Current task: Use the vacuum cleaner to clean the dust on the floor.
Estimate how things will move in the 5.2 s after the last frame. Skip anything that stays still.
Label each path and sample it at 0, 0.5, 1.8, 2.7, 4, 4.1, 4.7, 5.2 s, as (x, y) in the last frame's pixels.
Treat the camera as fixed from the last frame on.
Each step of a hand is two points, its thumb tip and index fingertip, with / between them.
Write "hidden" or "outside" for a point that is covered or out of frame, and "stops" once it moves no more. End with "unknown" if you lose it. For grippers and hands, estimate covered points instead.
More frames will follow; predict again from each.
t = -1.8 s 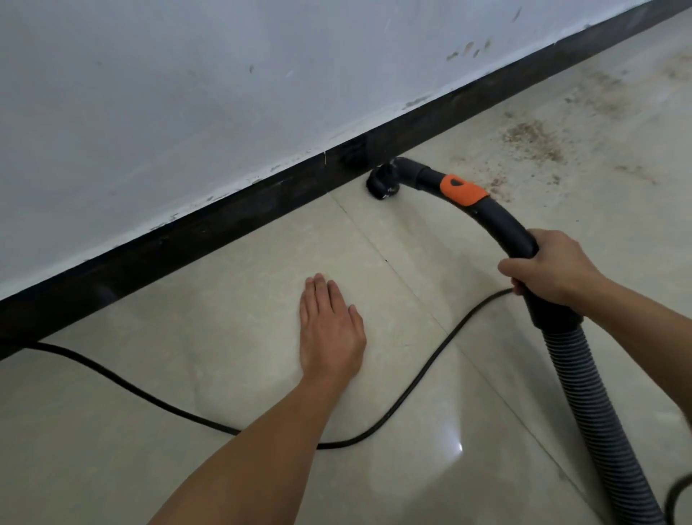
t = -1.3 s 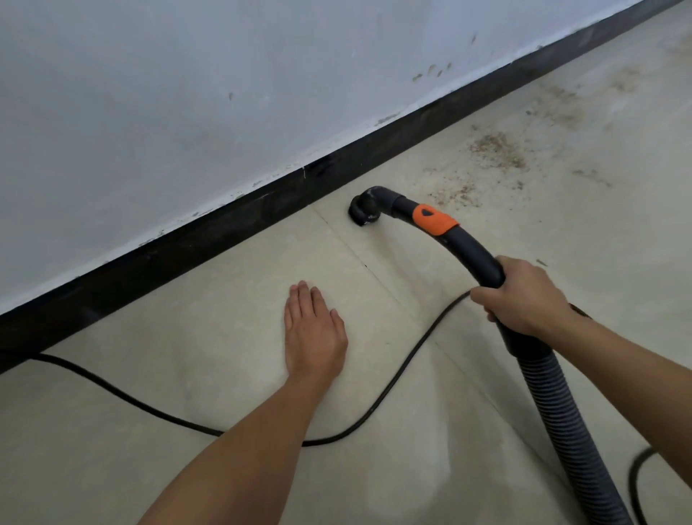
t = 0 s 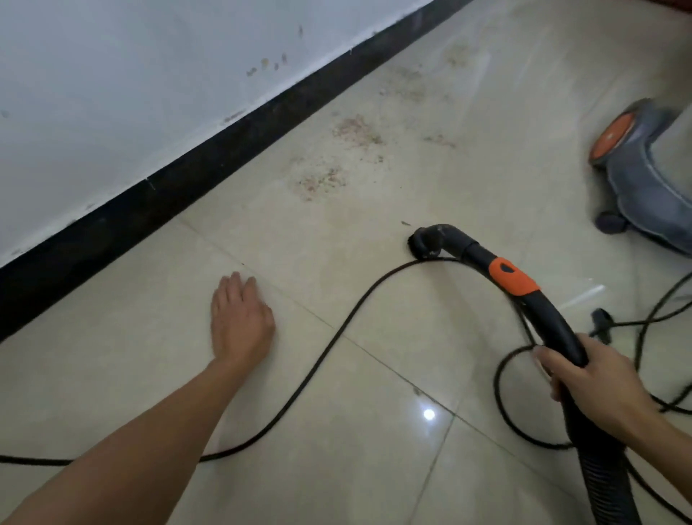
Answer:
black vacuum hose wand with orange slider: (530, 296) (457, 249) (376, 174) (318, 187) (472, 206) (464, 202) (432, 172) (442, 135)
left hand: (255, 309)/(242, 284) (264, 241)/(246, 232) (264, 237)/(242, 229) (265, 236)/(244, 229) (288, 190)/(266, 185) (292, 188)/(265, 182) stops
right hand: (535, 350)/(552, 366) (464, 302)/(473, 304) (386, 214)/(393, 207) (336, 223)/(346, 212) (480, 251)/(486, 248) (471, 244)/(479, 240) (449, 200)/(457, 187) (443, 173)/(448, 167)

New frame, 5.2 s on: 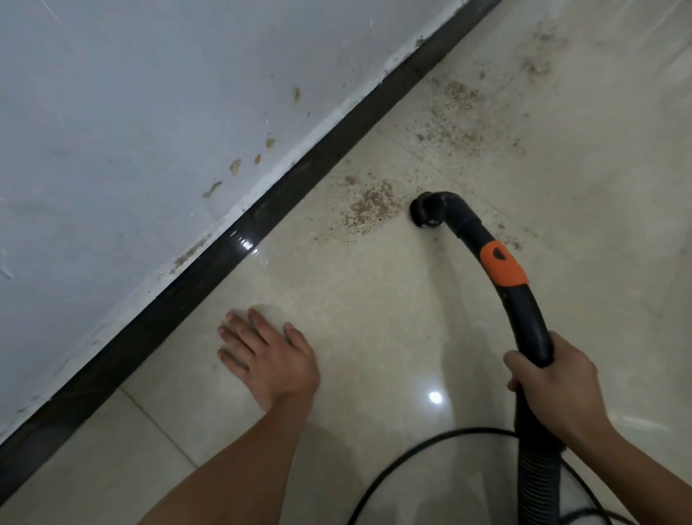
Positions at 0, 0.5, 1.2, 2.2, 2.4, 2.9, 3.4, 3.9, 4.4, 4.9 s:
black vacuum hose wand with orange slider: (514, 290) (454, 238) (477, 262) (392, 278) (443, 277) (632, 444) (586, 381) (573, 353) (614, 340) (586, 304)
left hand: (285, 331)/(248, 319) (285, 329)/(249, 318) (285, 330)/(250, 319) (286, 330)/(250, 318) (285, 330)/(250, 319) (310, 328)/(289, 302) (362, 288)/(343, 263) stops
right hand: (508, 361)/(518, 357) (459, 301)/(470, 298) (503, 331)/(507, 322) (420, 340)/(430, 328) (468, 343)/(479, 334) outside (590, 462)/(606, 463) (573, 425)/(588, 426) (605, 409)/(620, 408) (577, 370)/(592, 371)

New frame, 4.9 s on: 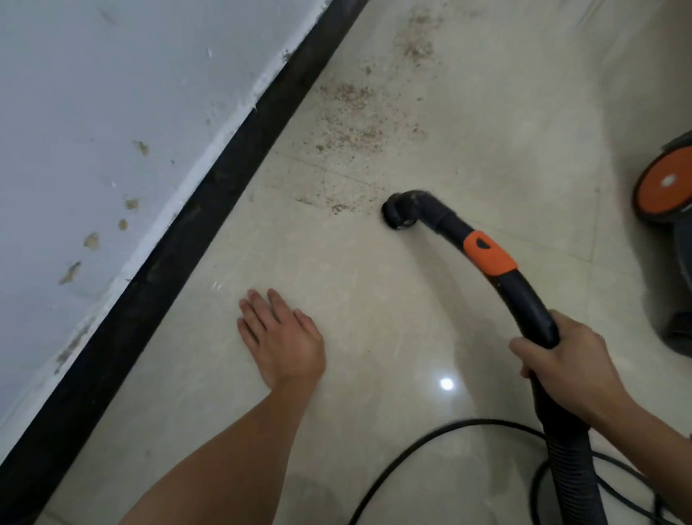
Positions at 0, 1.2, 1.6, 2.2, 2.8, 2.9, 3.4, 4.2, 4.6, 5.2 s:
black vacuum hose wand with orange slider: (505, 276) (365, 181) (341, 218) (525, 240) (438, 203) (430, 194) (352, 188) (290, 379) (462, 431) (416, 466)
left hand: (295, 318)/(268, 299) (298, 318)/(270, 298) (297, 315)/(271, 296) (295, 316)/(269, 297) (296, 315)/(268, 297) (297, 315)/(268, 297) (298, 314)/(270, 293) (164, 502)/(150, 471) (165, 516)/(147, 480) outside/(155, 482)
right hand: (514, 346)/(527, 343) (383, 238)/(389, 232) (373, 276)/(377, 265) (529, 308)/(538, 305) (446, 264)/(457, 259) (435, 255)/(446, 250) (375, 246)/(383, 238) (337, 447)/(345, 427) outside/(507, 521) outside

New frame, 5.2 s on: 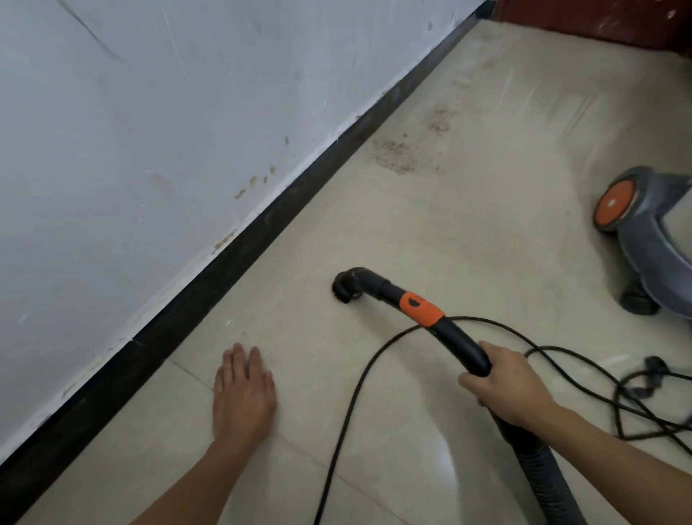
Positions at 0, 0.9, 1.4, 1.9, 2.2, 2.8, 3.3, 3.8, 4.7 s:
black vacuum hose wand with orange slider: (439, 325) (580, 309) hidden outside outside outside outside outside outside
gray and steel wheeled vacuum canister: (660, 233) (660, 233) (660, 233) outside outside outside outside outside (686, 180)
left hand: (263, 371)/(250, 348) (430, 323)/(430, 357) outside outside outside outside outside outside outside
right hand: (465, 381)/(473, 373) (648, 388)/(668, 372) unknown

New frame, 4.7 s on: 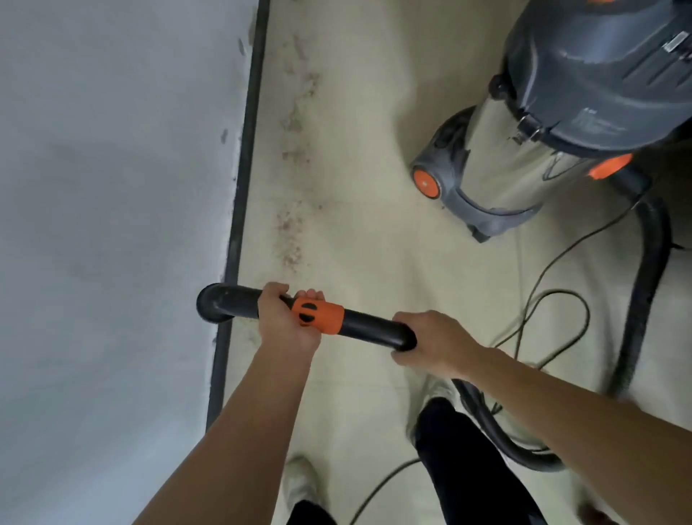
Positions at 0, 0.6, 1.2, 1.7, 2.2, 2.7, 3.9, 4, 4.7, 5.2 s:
black vacuum hose wand with orange slider: (346, 322) (336, 399) (384, 364) (389, 403) (376, 397) (347, 381) (309, 374) (309, 365) (284, 342) (288, 393)
left hand: (299, 285)/(299, 288) (243, 453)/(251, 462) (270, 420)/(259, 407) (273, 416)/(262, 402) (273, 420)/(263, 403) (272, 428)/(263, 407) (271, 423)/(262, 405) (272, 422)/(262, 405) (273, 420)/(264, 405) (261, 443)/(257, 430)
right hand: (397, 358)/(393, 341) (345, 433)/(349, 430) (379, 377)/(388, 382) (394, 420)/(400, 421) (377, 414)/(381, 414) (352, 397)/(356, 397) (317, 388)/(321, 386) (316, 380)/(320, 378) (290, 357)/(295, 350) (299, 408)/(301, 405)

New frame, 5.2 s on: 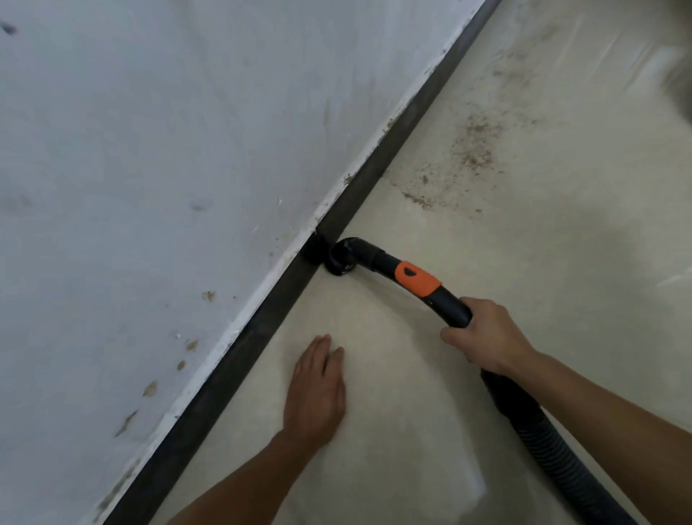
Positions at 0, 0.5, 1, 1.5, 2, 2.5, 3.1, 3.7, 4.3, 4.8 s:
black vacuum hose wand with orange slider: (437, 297) (481, 320) (580, 294) (554, 249) (506, 224) (477, 178) (524, 218) (579, 237) (574, 200) (534, 191)
left hand: (335, 381)/(336, 356) (286, 424)/(294, 396) (396, 274)/(392, 259) (385, 256)/(376, 240) (387, 251)/(378, 241) (387, 252)/(378, 240) (386, 255)/(377, 240) (386, 258)/(377, 239) (388, 257)/(377, 239) (391, 253)/(376, 236)
right hand: (444, 336)/(452, 328) (486, 364)/(495, 357) (572, 335)/(584, 334) (546, 282)/(559, 279) (503, 251)/(515, 245) (474, 209)/(484, 209) (523, 250)/(530, 243) (576, 272)/(585, 265) (567, 229)/(578, 229) (538, 219)/(547, 214)

